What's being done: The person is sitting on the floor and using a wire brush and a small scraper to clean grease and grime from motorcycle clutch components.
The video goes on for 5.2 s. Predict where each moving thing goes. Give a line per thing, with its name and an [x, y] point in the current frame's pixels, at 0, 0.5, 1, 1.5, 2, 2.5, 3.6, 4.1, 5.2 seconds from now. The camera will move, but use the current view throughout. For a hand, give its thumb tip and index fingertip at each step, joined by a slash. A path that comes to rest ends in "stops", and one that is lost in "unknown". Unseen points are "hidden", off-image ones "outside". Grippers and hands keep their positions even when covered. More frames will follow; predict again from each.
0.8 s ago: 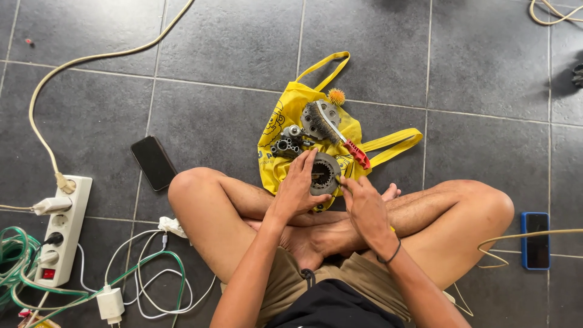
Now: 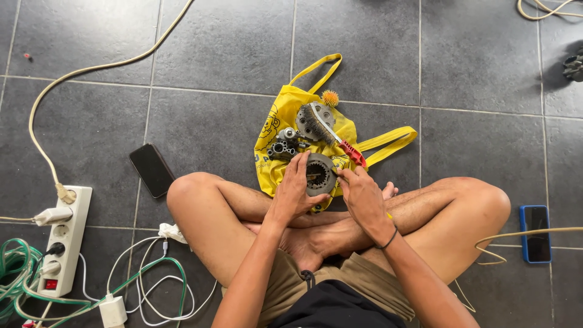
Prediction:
small yellow-handled scraper: [342, 174] [342, 173] [342, 174] [342, 173] [342, 175] [337, 185] [341, 176] [344, 172] [331, 194]
left hand: [328, 197]/[309, 149] [326, 201]/[310, 150] [326, 199]/[309, 150] [327, 199]/[308, 149] [326, 201]/[309, 150] [324, 201]/[307, 151] [325, 200]/[306, 150] [324, 201]/[306, 151] [325, 198]/[299, 161]
right hand: [340, 180]/[339, 175] [340, 179]/[339, 173] [341, 180]/[340, 177] [345, 179]/[344, 177] [341, 181]/[341, 178] [337, 192]/[334, 190] [344, 183]/[342, 178] [346, 179]/[345, 175] [334, 204]/[331, 199]

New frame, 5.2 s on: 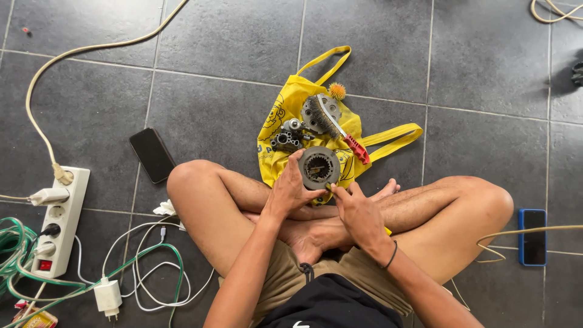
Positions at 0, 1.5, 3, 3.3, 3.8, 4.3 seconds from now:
small yellow-handled scraper: [333, 189] [341, 175] [341, 176] [339, 180] [344, 169] [345, 165]
right hand: [336, 198]/[333, 193] [344, 183]/[342, 180] [340, 184]/[338, 184] [341, 186]/[339, 184] [345, 175]/[343, 175] [343, 173]/[345, 169]

